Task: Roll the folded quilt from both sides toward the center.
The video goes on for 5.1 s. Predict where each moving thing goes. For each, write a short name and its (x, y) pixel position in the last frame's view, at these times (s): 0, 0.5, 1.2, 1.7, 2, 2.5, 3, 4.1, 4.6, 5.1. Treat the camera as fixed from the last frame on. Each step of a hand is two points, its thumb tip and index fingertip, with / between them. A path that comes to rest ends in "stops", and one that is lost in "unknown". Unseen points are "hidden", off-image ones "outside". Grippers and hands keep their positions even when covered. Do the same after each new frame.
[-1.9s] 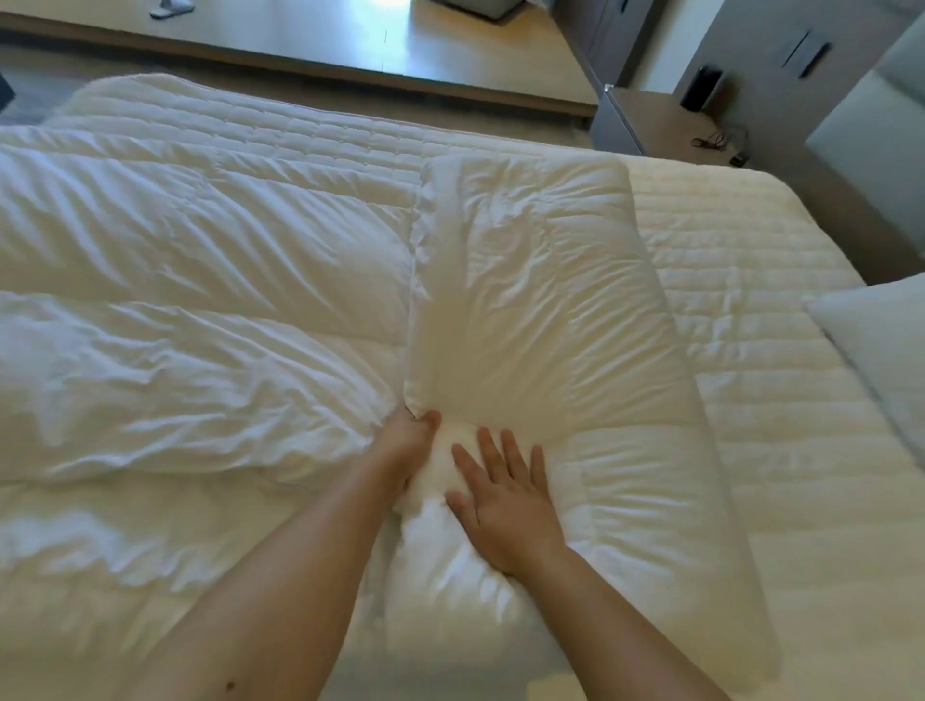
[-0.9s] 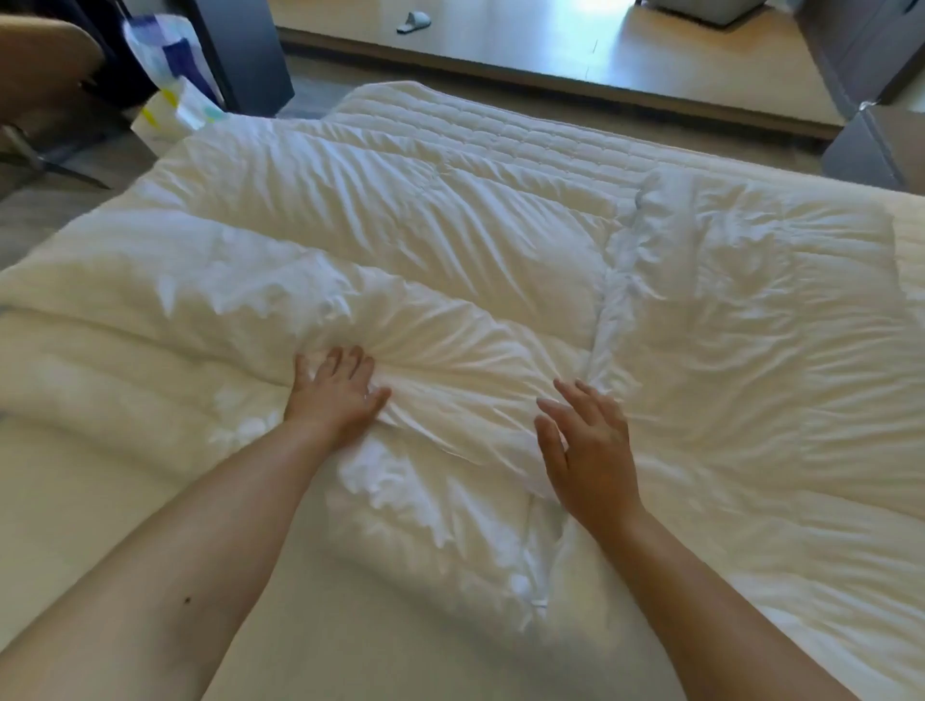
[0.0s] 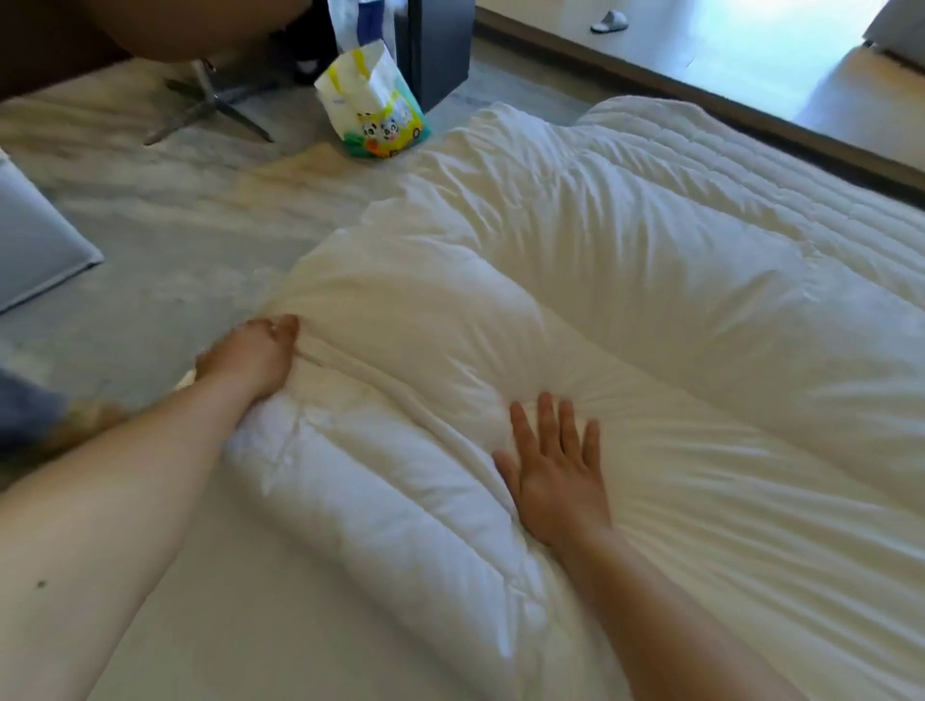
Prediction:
white quilt: (622, 405) (603, 378) (675, 418) outside outside outside outside outside outside outside
left hand: (289, 315)/(266, 331) (322, 299)/(317, 335) (515, 173)/(509, 176) outside/(907, 660) outside outside outside (907, 620)/(882, 536) (911, 622)/(892, 535) outside
right hand: (502, 451)/(520, 406) (507, 451)/(526, 414) (531, 438)/(525, 414) outside outside outside outside outside outside outside

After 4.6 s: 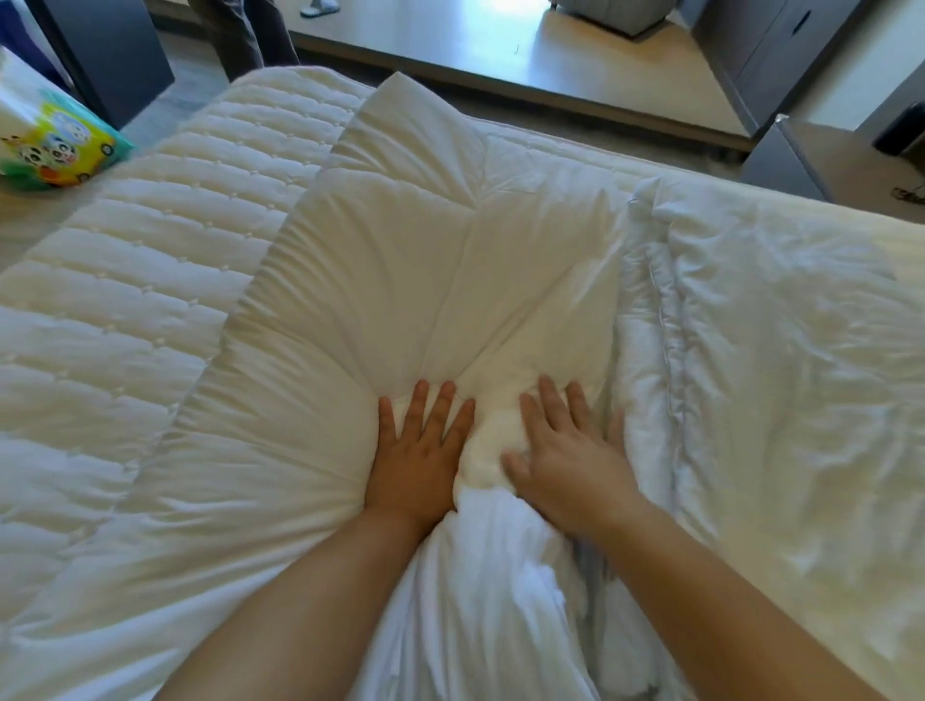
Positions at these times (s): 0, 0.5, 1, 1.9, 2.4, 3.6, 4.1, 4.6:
white quilt: (542, 383) (552, 446) (603, 447) (634, 444) (651, 441) hidden hidden hidden
left hand: (473, 474)/(460, 407) (526, 567)/(512, 500) (730, 420)/(660, 375) (738, 553)/(691, 549) (796, 368)/(687, 337) unknown
right hand: (505, 447)/(529, 385) outside (747, 552)/(742, 477) (766, 554)/(737, 500) (704, 601)/(699, 538) unknown

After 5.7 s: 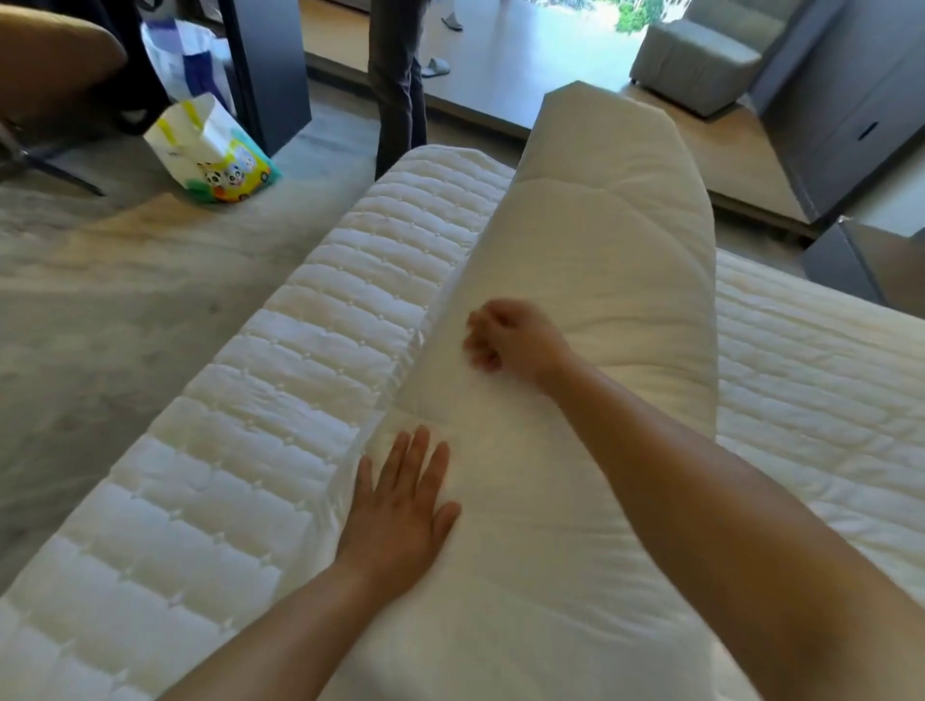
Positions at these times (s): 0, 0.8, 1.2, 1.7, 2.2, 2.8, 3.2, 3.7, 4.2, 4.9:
white quilt: (556, 412) (542, 347) (542, 329) (528, 346) (543, 354) (535, 382) (547, 401) (544, 404) (538, 397) (534, 330)
left hand: (449, 506)/(435, 454) (517, 331)/(504, 297) (493, 371)/(482, 337) (487, 370)/(478, 334) (490, 367)/(482, 333) (494, 354)/(485, 317) (474, 409)/(461, 365) (469, 444)/(449, 399) (522, 337)/(513, 297) (492, 374)/(486, 340)
right hand: (481, 316)/(477, 335) (529, 297)/(538, 274) (532, 217)/(553, 187) (503, 247)/(513, 232) (541, 309)/(560, 286) (532, 454)/(567, 413) (554, 521)/(560, 451) (511, 590)/(524, 518) (487, 632)/(481, 572) (513, 192)/(527, 166)

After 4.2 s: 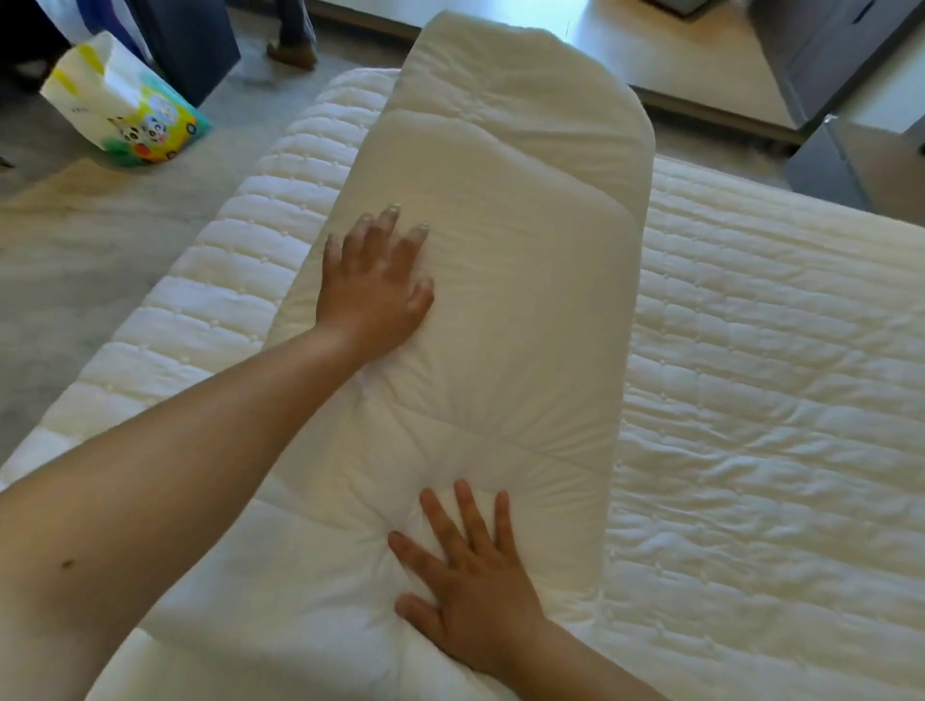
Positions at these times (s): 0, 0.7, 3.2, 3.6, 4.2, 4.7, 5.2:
white quilt: (448, 347) (460, 265) hidden hidden outside outside outside
left hand: (422, 279)/(413, 232) (420, 325)/(413, 287) unknown
right hand: (403, 602)/(401, 539) (423, 108)/(440, 74) unknown

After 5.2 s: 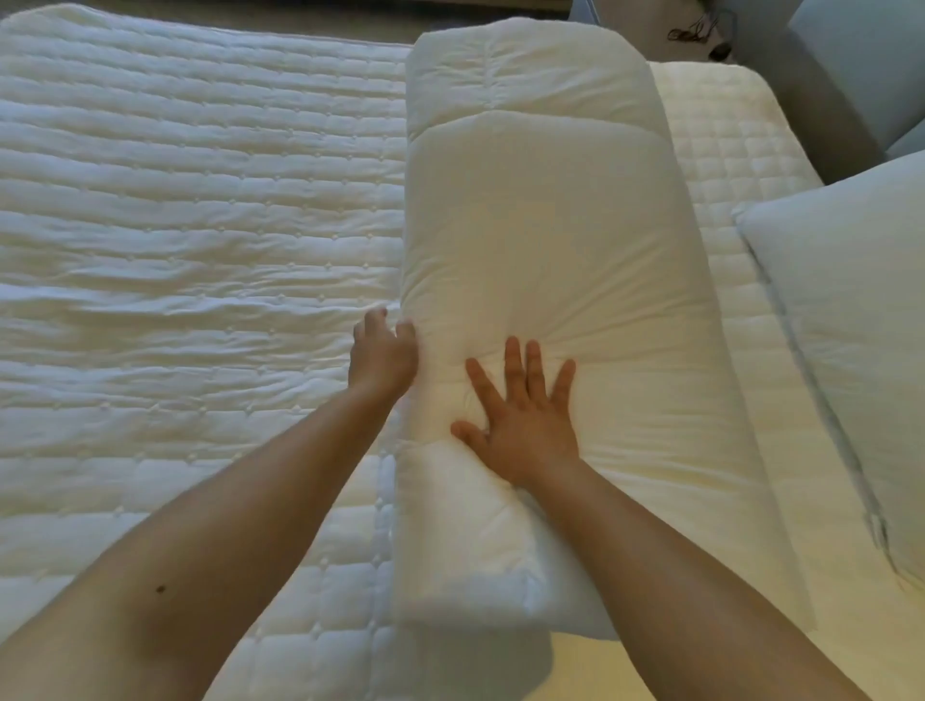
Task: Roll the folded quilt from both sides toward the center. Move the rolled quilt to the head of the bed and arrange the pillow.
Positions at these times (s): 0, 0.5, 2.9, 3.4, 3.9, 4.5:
white quilt: (556, 325) (538, 334) (593, 281) stops
white pillow: (853, 318) (853, 318) outside outside (220, 208) (214, 414)
left hand: (402, 318)/(385, 313) (524, 252)/(525, 217) (906, 282)/(889, 298) outside/(792, 13) outside (29, 415)/(74, 451)
right hand: (457, 420)/(474, 355) (577, 314)/(588, 276) outside outside (450, 127)/(448, 153) (327, 416)/(348, 427)

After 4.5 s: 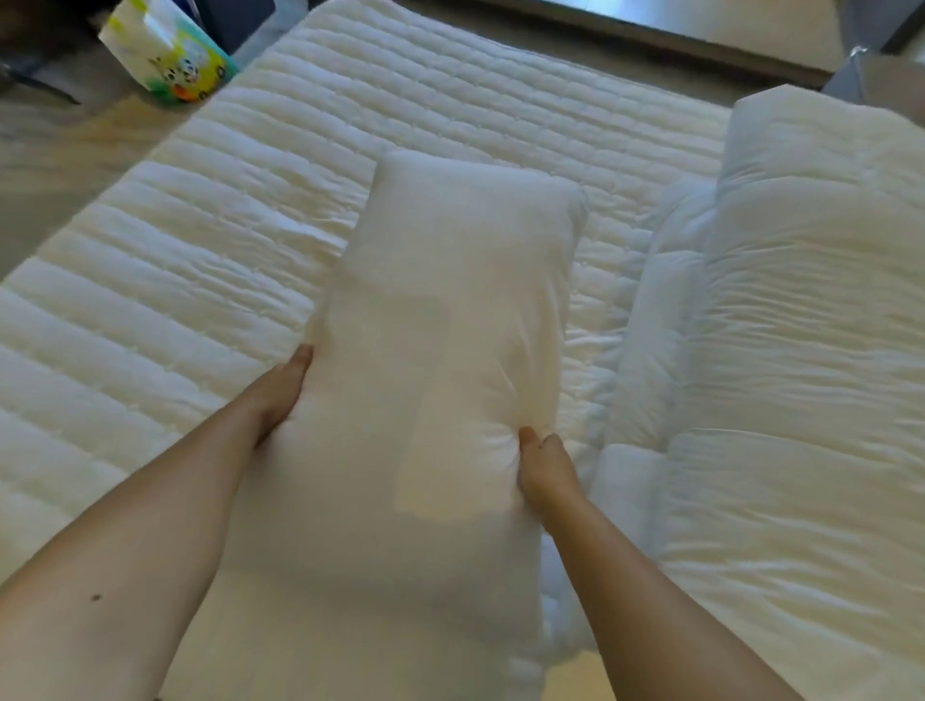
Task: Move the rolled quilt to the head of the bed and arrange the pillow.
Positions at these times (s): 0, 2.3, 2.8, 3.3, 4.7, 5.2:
white quilt: (788, 390) hidden outside outside outside outside
white pillow: (419, 383) (579, 282) hidden hidden hidden hidden

